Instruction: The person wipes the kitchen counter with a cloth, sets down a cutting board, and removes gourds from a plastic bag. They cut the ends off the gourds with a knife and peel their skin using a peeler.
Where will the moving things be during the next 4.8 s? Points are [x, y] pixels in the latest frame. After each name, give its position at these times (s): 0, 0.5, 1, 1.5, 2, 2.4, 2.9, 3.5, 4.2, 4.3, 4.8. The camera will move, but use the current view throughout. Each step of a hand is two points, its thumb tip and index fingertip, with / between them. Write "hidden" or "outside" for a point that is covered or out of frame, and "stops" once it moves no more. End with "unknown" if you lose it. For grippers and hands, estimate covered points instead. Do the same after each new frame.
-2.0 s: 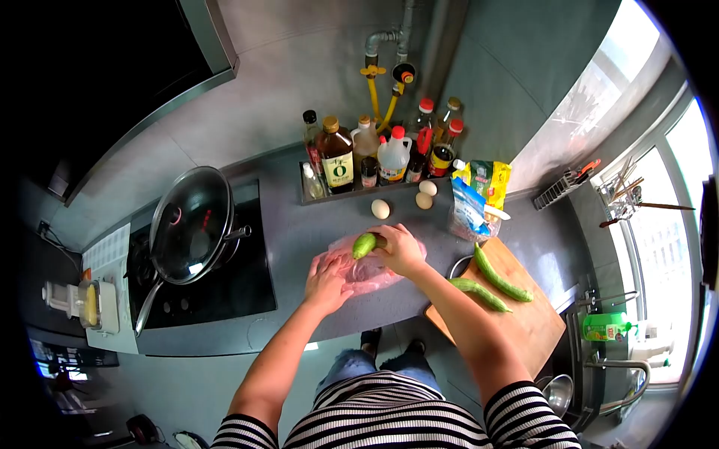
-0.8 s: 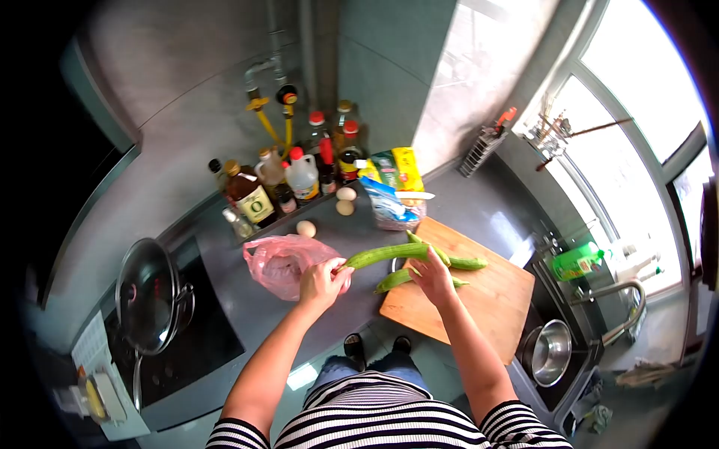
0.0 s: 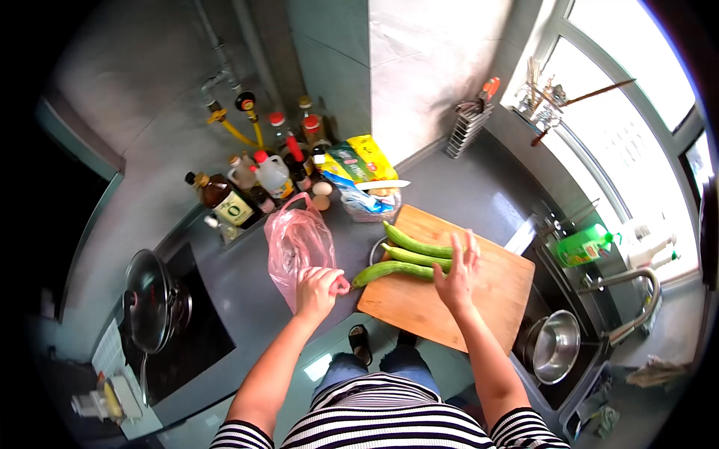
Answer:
pink plastic bag: [301, 249] [303, 291] [409, 378] outside outside [475, 443] [477, 433] [474, 434] [486, 443] [488, 447] outside
left hand: [340, 283]/[343, 272] [319, 336]/[331, 304] [389, 357]/[390, 352] [446, 448]/[445, 443] outside [466, 427]/[465, 426] [462, 422]/[472, 410] [468, 423]/[480, 421] [474, 433]/[484, 430] [472, 437]/[483, 433] outside
right hand: [438, 264]/[454, 236] [342, 299]/[341, 290] [434, 383]/[445, 373] outside outside outside [472, 448]/outside outside outside outside outside

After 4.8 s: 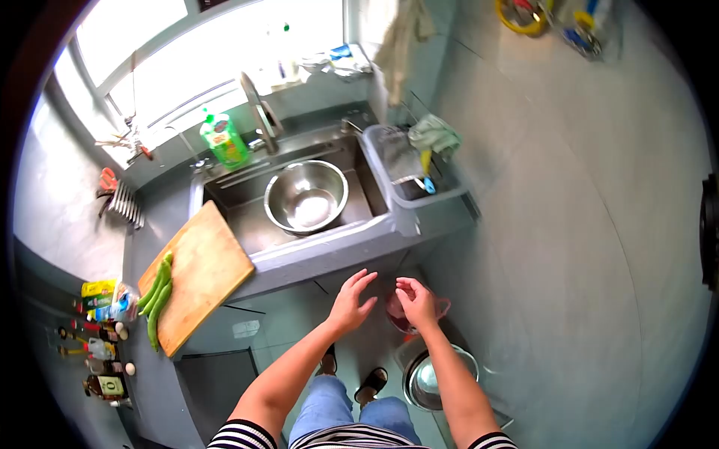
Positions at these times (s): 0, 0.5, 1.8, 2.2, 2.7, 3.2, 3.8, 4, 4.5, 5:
long green gourd: [155, 285] [155, 285] [155, 285] [155, 285] [155, 285] [155, 285] [155, 285] [163, 288] [170, 251] [194, 256]
black-handled cleaver knife: hidden hidden hidden [103, 201] [95, 199] [112, 204] [174, 242] [176, 244] [202, 222] [208, 230]
left hand: [375, 300]/[375, 274] [266, 239]/[260, 214] [108, 227]/[99, 218] [99, 220]/[94, 214] [98, 221]/[94, 214] [107, 232]/[103, 222] [154, 268]/[150, 264] [161, 268]/[158, 264] [181, 243]/[175, 234] [202, 244]/[197, 235]
right hand: [398, 290]/[399, 280] [283, 228]/[284, 219] [104, 210]/[108, 216] [101, 184]/[104, 199] [92, 182]/[97, 191] [112, 215]/[117, 214] [184, 251]/[182, 241] [183, 253]/[183, 247] [206, 232]/[208, 233] [215, 243]/[215, 236]

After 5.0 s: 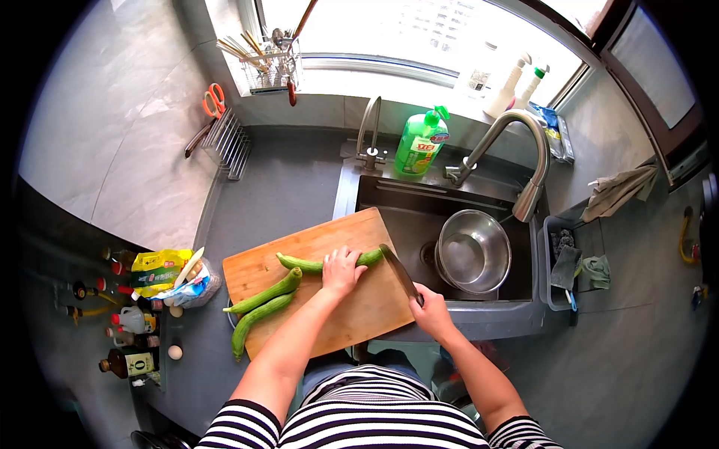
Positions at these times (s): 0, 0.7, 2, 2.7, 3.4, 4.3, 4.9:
long green gourd: [331, 266] [318, 268] [325, 266] [322, 288] [321, 284] [296, 249] [294, 252]
black-handled cleaver knife: [400, 273] [383, 269] [376, 271] [371, 281] [369, 270] [357, 279] [350, 279]
left hand: [363, 269]/[359, 254] [352, 268]/[348, 253] [325, 278]/[320, 248] [334, 283]/[338, 265] [327, 300]/[330, 270] [294, 253]/[302, 239] [298, 289]/[297, 269]
right hand: [413, 297]/[409, 284] [396, 296]/[394, 284] [392, 294]/[390, 292] [389, 305]/[384, 291] [384, 294]/[382, 289] [375, 300]/[374, 298] [369, 300]/[368, 297]

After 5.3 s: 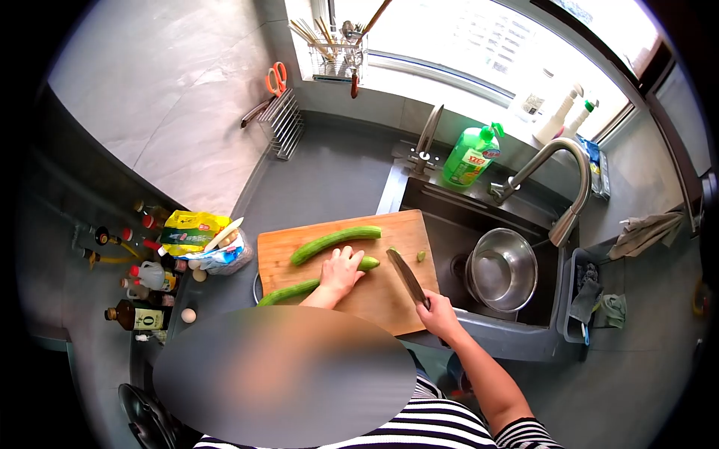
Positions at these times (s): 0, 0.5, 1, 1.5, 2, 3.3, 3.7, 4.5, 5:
long green gourd: [288, 292] [288, 292] [288, 292] [288, 292] [288, 292] [288, 292] [288, 292] [285, 298] [326, 296]
long green gourd: [343, 275] [343, 290] [345, 291] [353, 291] [331, 307] [331, 309] [298, 279] [314, 263] [314, 263]
black-handled cleaver knife: [408, 278] [394, 282] [385, 274] [413, 273] [389, 289] [371, 287] [372, 287] [366, 301] [374, 306]
left hand: [362, 274]/[363, 253] [364, 277]/[359, 258] [363, 280]/[358, 258] [334, 275]/[327, 278] [311, 305]/[309, 312] [340, 315]/[343, 296] [307, 287]/[310, 267] [295, 304]/[293, 289] [336, 302]/[334, 290]
right hand: [419, 303]/[418, 300] [407, 308]/[403, 295] [396, 299]/[394, 290] [423, 298]/[423, 298] [405, 313]/[403, 312] [386, 314]/[385, 303] [386, 312]/[388, 312] [382, 323]/[382, 320] [389, 335]/[387, 319]

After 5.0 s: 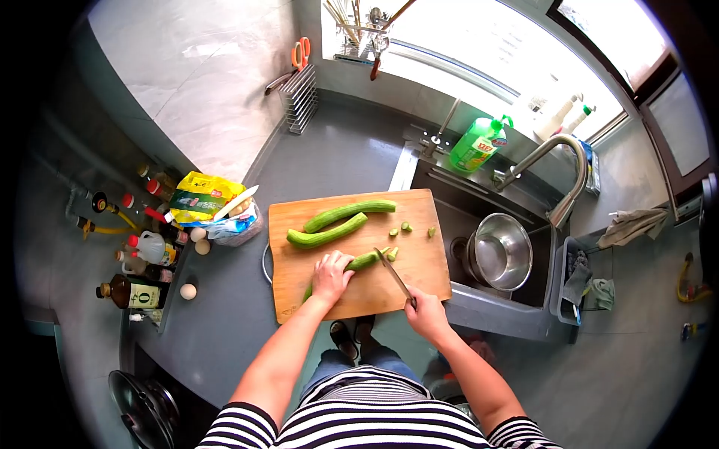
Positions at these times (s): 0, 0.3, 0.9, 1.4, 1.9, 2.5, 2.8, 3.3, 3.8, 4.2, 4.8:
long green gourd: [339, 268] [339, 267] [331, 274] [310, 283] [325, 283] [323, 279] stops
black-handled cleaver knife: [394, 275] [391, 270] [401, 270] [387, 270] [386, 282] [377, 271] [449, 253] [436, 250] [423, 251] [433, 238] [412, 252]
left hand: [352, 273]/[352, 261] [353, 271]/[352, 259] [335, 283]/[337, 259] [315, 277]/[310, 279] [353, 287]/[350, 266] [348, 282]/[345, 262] [376, 276]/[374, 246] [394, 261]/[387, 229] [406, 248]/[397, 219] [409, 246]/[405, 231] [404, 250]/[396, 226]
right hand: [409, 303]/[406, 289] [406, 300]/[401, 286] [413, 296]/[413, 296] [400, 295]/[400, 297] [406, 305]/[400, 294] [395, 296]/[392, 287] [450, 275]/[449, 275] [439, 269]/[441, 275] [423, 267]/[427, 275] [435, 254]/[437, 261] [412, 267]/[415, 273]

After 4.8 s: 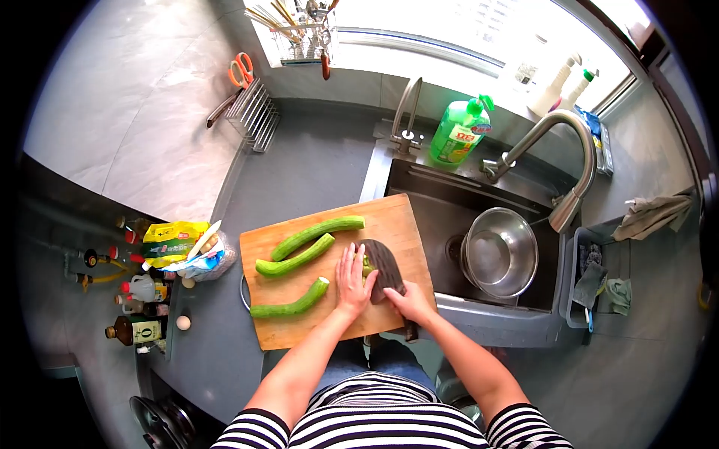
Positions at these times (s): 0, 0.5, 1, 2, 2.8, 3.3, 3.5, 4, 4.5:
black-handled cleaver knife: [384, 273] [430, 333] [486, 383] [493, 395] [436, 379] [414, 345] [413, 340] [436, 359] [484, 390]
small green gourd end pieces: [367, 267] [424, 306] [467, 335] [505, 360] hidden hidden hidden hidden hidden
small green gourd tip: hidden hidden hidden [393, 310] [393, 310] [393, 310] [392, 312] [419, 340] [442, 350]
left hand: [376, 272]/[362, 247] [429, 324]/[441, 311] [496, 377]/[507, 373] [489, 363]/[488, 362] [407, 360]/[405, 353] [391, 325]/[390, 314] [390, 316]/[393, 309] [419, 340]/[420, 336] [477, 358]/[478, 352]
right hand: [385, 290]/[390, 295] [419, 347]/[419, 353] [477, 391]/[474, 393] [489, 400]/[487, 402] [430, 384]/[429, 386] [410, 353]/[410, 352] [410, 349]/[411, 348] [431, 368]/[431, 367] [475, 397]/[474, 397]

